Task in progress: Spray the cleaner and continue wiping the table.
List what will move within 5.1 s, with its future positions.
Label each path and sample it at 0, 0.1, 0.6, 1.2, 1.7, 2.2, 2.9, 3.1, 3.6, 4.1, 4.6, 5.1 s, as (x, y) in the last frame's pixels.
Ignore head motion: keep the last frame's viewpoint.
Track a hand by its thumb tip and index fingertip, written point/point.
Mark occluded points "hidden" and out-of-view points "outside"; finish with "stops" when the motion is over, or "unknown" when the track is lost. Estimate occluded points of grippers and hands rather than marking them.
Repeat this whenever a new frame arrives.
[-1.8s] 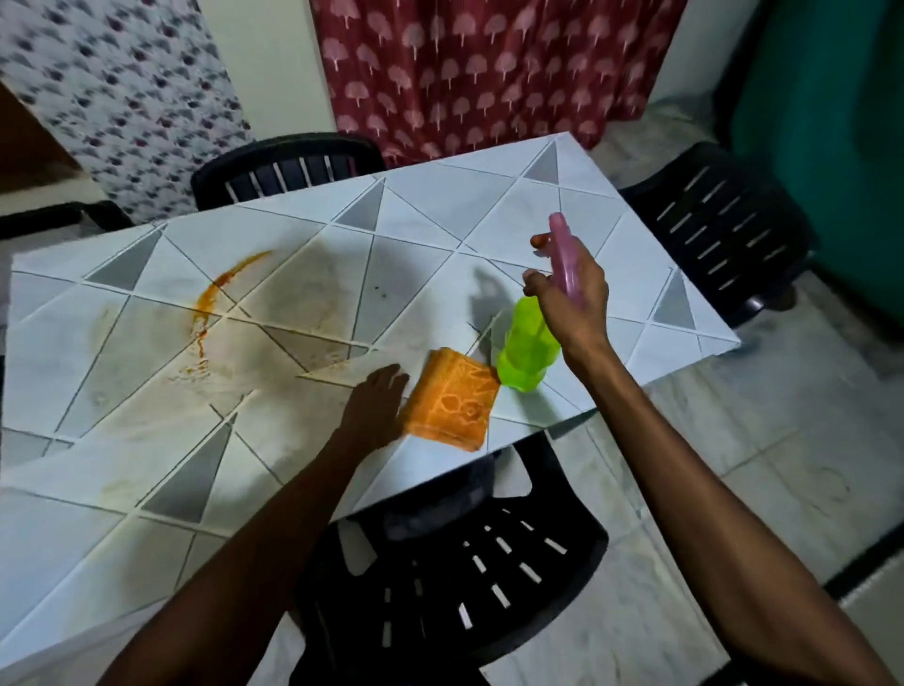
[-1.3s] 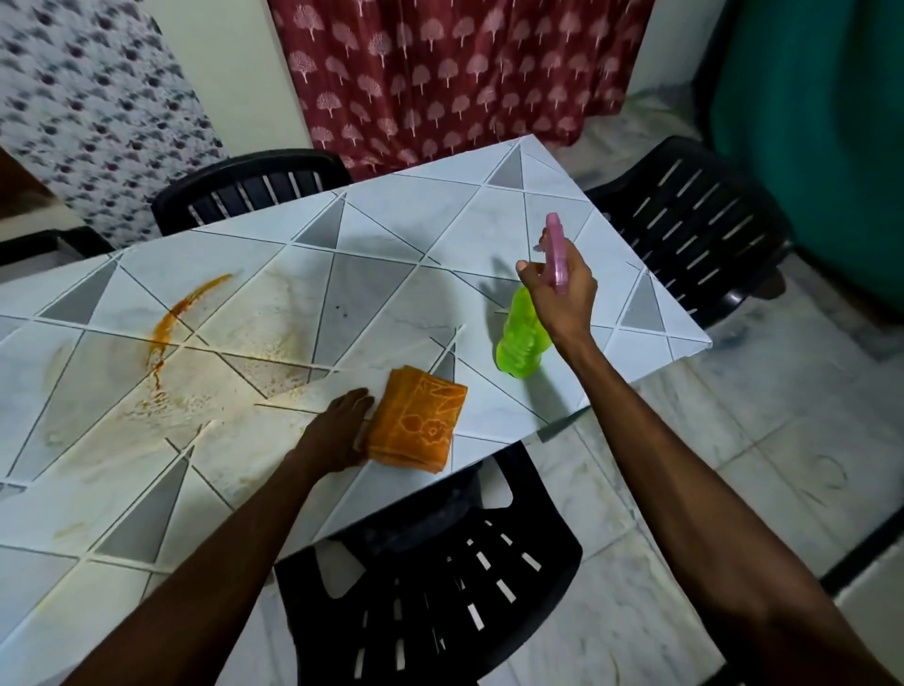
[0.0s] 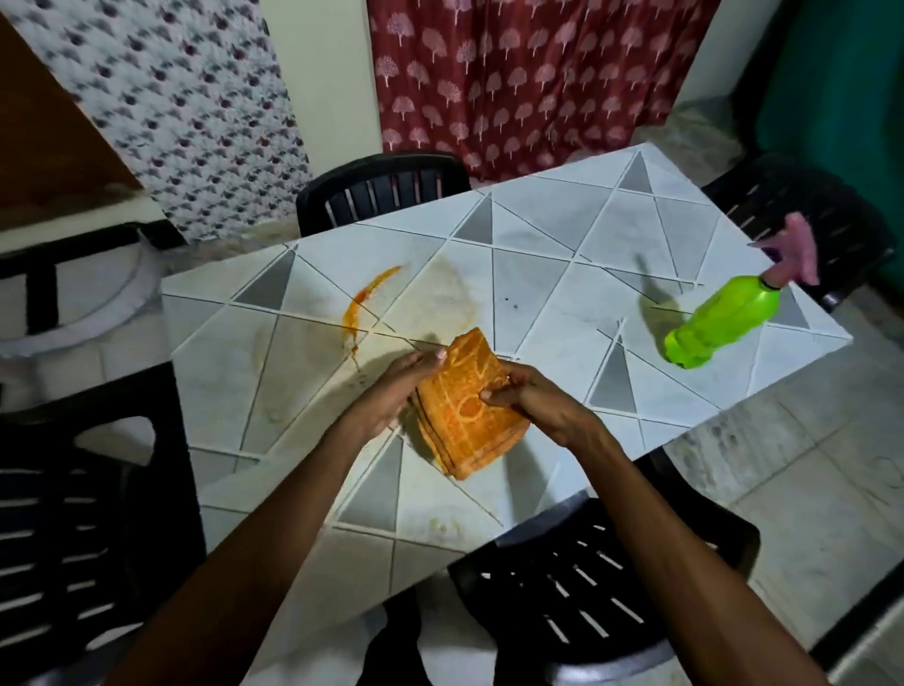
folded orange cloth: (468, 405) (448, 409) (430, 325) (430, 213) (422, 237) (465, 255) (451, 249) (449, 304) (432, 237) (450, 279) (463, 305) (468, 358)
left hand: (446, 359)/(451, 358) (423, 367)/(428, 370) (375, 306)/(371, 307) (370, 273)/(348, 246) (371, 276)/(345, 247) (372, 276)/(347, 247) (368, 276)/(344, 248) (371, 277)/(346, 247) (370, 278)/(347, 247) (373, 278)/(348, 250) (369, 276)/(346, 251) (393, 311)/(367, 283)
right hand: (480, 400)/(468, 377) (455, 396)/(449, 381) (431, 314)/(430, 308) (426, 237)/(423, 222) (392, 221)/(395, 201) (434, 235)/(448, 212) (420, 229)/(433, 207) (417, 288)/(417, 261) (409, 221)/(413, 200) (420, 262)/(424, 237) (432, 287)/(438, 264) (436, 335)/(445, 307)

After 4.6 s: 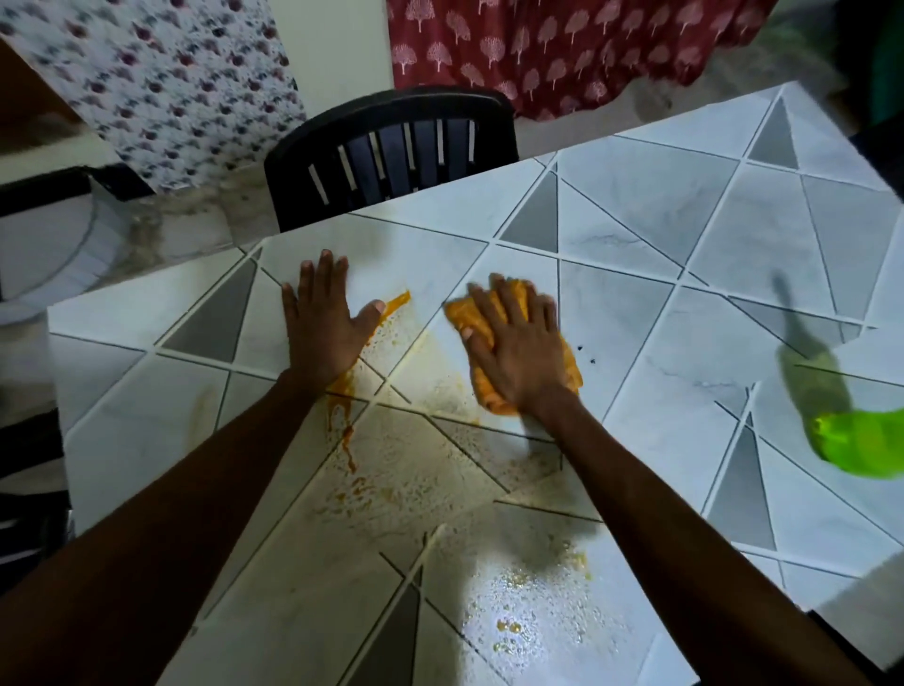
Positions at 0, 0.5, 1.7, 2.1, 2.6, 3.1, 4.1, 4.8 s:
folded orange cloth: (513, 347) (521, 439) (583, 531) (539, 532) (568, 581) (618, 651) (547, 610) (400, 548)
left hand: (375, 302)/(339, 261) (412, 370)/(371, 319) (415, 427)/(368, 371) (440, 490)/(408, 419) (448, 548)/(430, 474) (431, 630)/(405, 534) (311, 607)/(267, 511) (299, 626)/(254, 508)
right hand: (473, 330)/(481, 288) (479, 416)/(492, 366) (545, 503)/(557, 447) (493, 513)/(501, 456) (521, 564)/(529, 505) (581, 621)/(594, 559) (506, 575)/(538, 515) (346, 549)/(368, 479)

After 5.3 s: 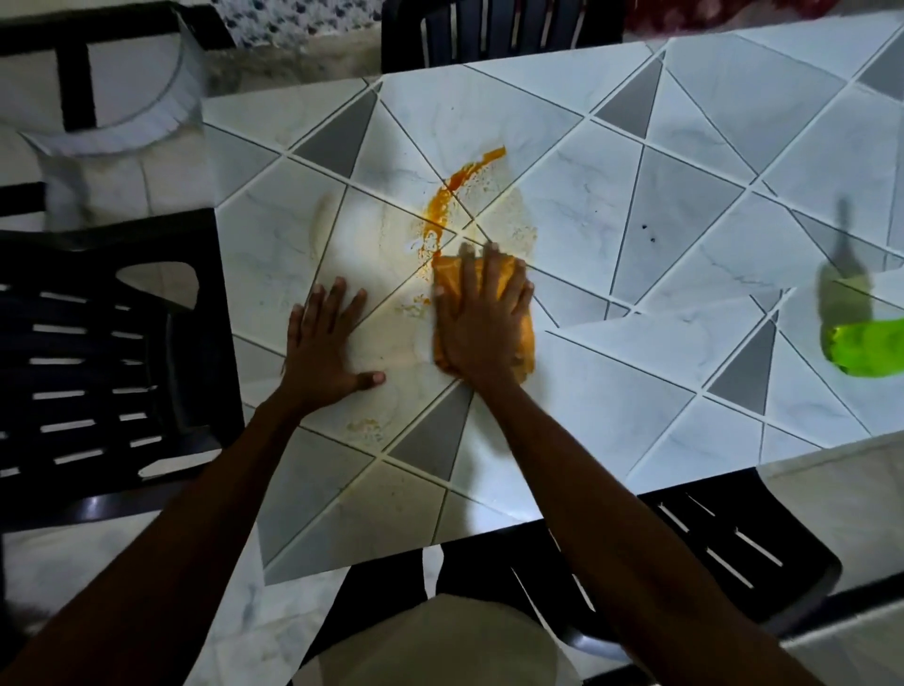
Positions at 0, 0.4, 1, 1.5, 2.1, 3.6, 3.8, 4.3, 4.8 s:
folded orange cloth: (482, 317) (547, 337) (534, 259) (509, 283) (467, 281) (534, 189) (493, 115) (498, 229) (403, 119)
left hand: (386, 377)/(358, 293) (368, 283)/(327, 221) (381, 280)/(338, 219) (385, 281)/(342, 217) (379, 277)/(340, 216) (374, 201)/(338, 144) (373, 203)/(336, 143) (374, 196)/(339, 142) (367, 200)/(331, 146)
right hand: (445, 289)/(476, 253) (516, 311)/(542, 272) (504, 236)/(533, 198) (477, 262)/(500, 223) (436, 263)/(450, 221) (499, 166)/(540, 132) (461, 83)/(504, 61) (464, 223)/(479, 174) (362, 109)/(381, 70)

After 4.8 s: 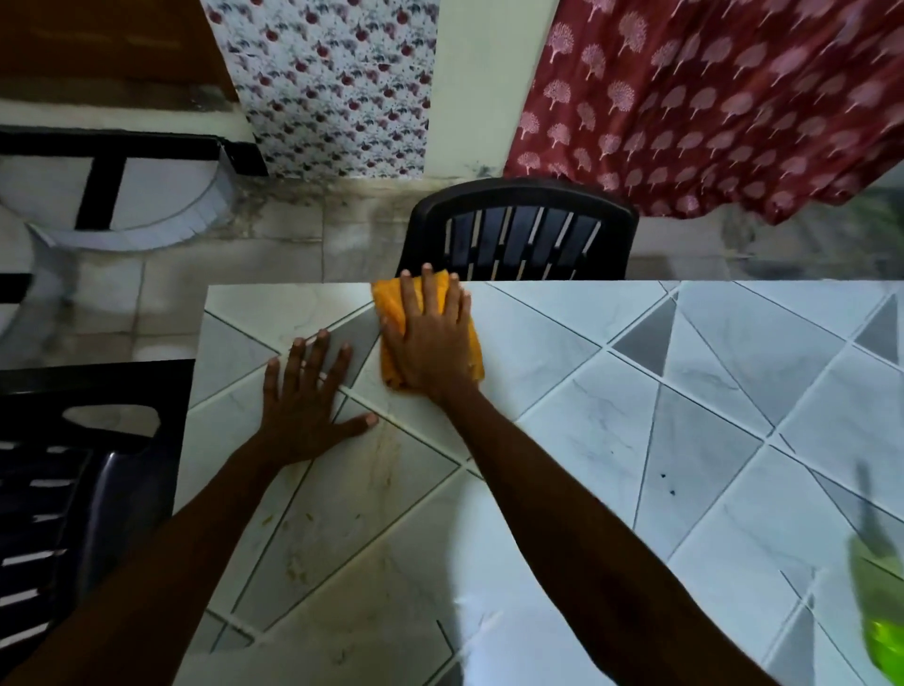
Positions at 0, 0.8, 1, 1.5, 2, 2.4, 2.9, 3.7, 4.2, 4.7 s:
folded orange cloth: (427, 331) (506, 309) (434, 353) (452, 439) (414, 358) (427, 454) (377, 311) (303, 376) (264, 328) (313, 314)
left hand: (374, 419)/(346, 347) (384, 415)/(356, 348) (379, 419)/(350, 340) (369, 444)/(351, 345) (369, 444)/(349, 348) (316, 450)/(265, 353) (307, 476)/(259, 365) (281, 484)/(246, 427) (263, 509)/(229, 453) (244, 531)/(213, 479)
right hand: (386, 320)/(411, 282) (479, 284)/(515, 260) (392, 340)/(418, 301) (414, 420)/(445, 375) (371, 347)/(403, 304) (383, 442)/(412, 386) (334, 298)/(369, 263) (257, 383)/(265, 330) (208, 325)/(223, 286) (265, 304)/(287, 267)

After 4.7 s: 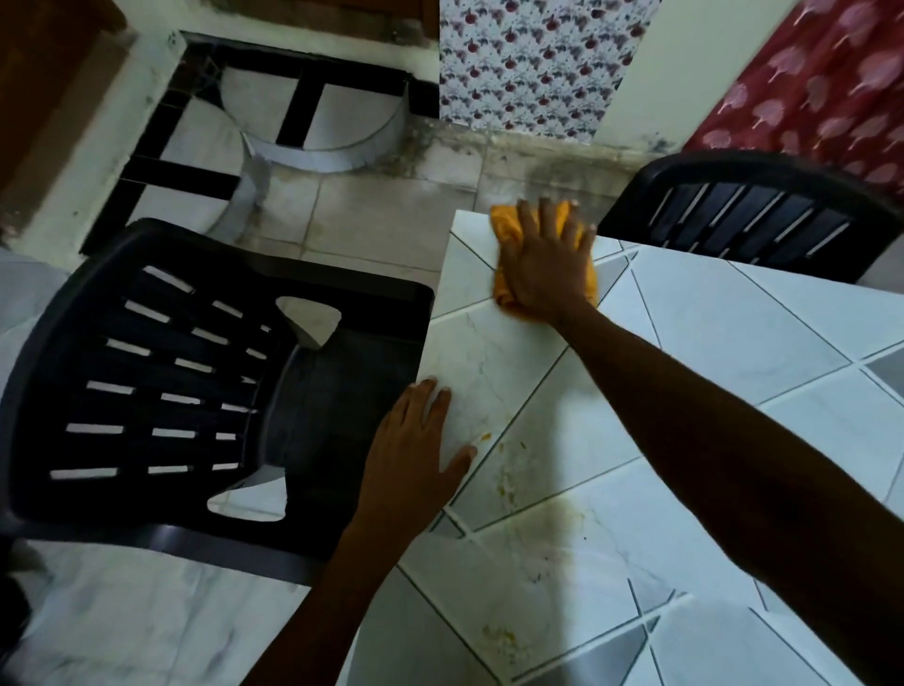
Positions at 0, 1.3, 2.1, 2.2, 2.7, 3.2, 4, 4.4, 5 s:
folded orange cloth: (544, 259) (484, 371) (577, 621) (612, 636) (609, 501) (604, 512) outside outside outside
left hand: (475, 442)/(442, 389) (381, 551)/(392, 505) (473, 531)/(449, 460) (483, 547)/(457, 464) (492, 549)/(457, 460) (490, 550)/(462, 466) (381, 666)/(369, 606) (374, 682)/(386, 623) (348, 665)/(369, 639)
right hand: (508, 240)/(527, 207) (445, 356)/(458, 313) (531, 611)/(538, 544) (567, 614)/(580, 548) (570, 482)/(596, 432) (567, 491)/(593, 444) outside/(557, 647) outside outside

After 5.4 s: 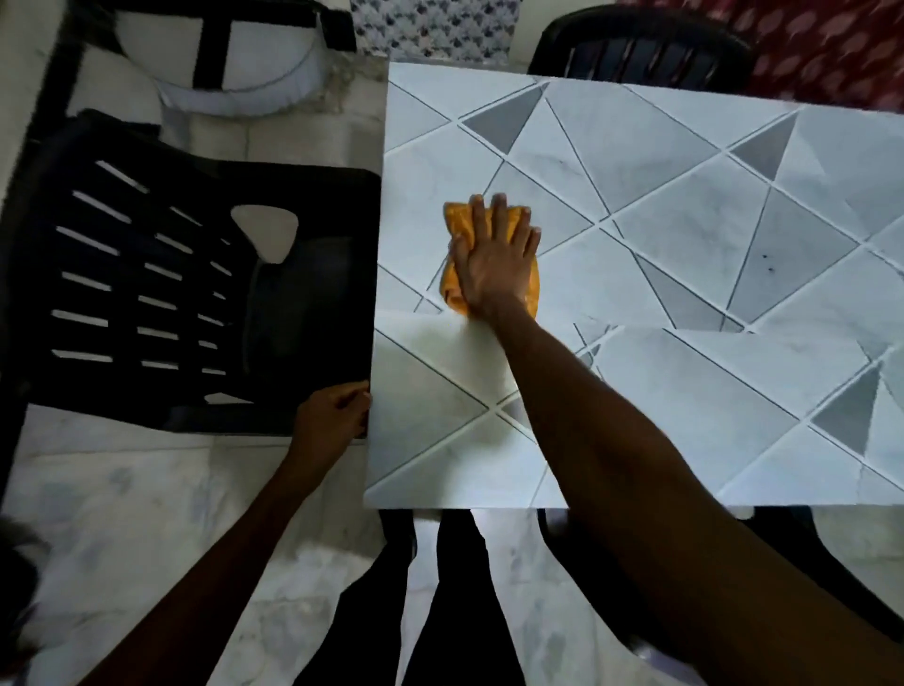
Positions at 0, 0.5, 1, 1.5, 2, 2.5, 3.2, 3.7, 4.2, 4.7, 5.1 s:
folded orange cloth: (490, 259) (480, 475) (397, 317) (393, 472) (511, 458) (475, 473) (535, 432) (461, 429) (411, 460) (471, 477) (568, 473)
left hand: (366, 398)/(377, 383) (367, 398)/(381, 390) (342, 419)/(360, 414) (332, 436)/(361, 446) (378, 432)/(376, 387) (384, 434)/(388, 380) (414, 379)/(412, 338) (368, 373)/(367, 345) (337, 416)/(357, 409) (357, 420)/(364, 415) (382, 407)/(378, 409)
right hand: (461, 239)/(483, 207) (445, 473)/(461, 417) (356, 314)/(379, 267) (355, 456)/(375, 402) (486, 444)/(509, 393) (439, 468)/(456, 413) (496, 432)/(494, 379) (419, 429)/(414, 375) (373, 452)/(384, 399) (430, 490)/(450, 430) (556, 461)/(571, 415)

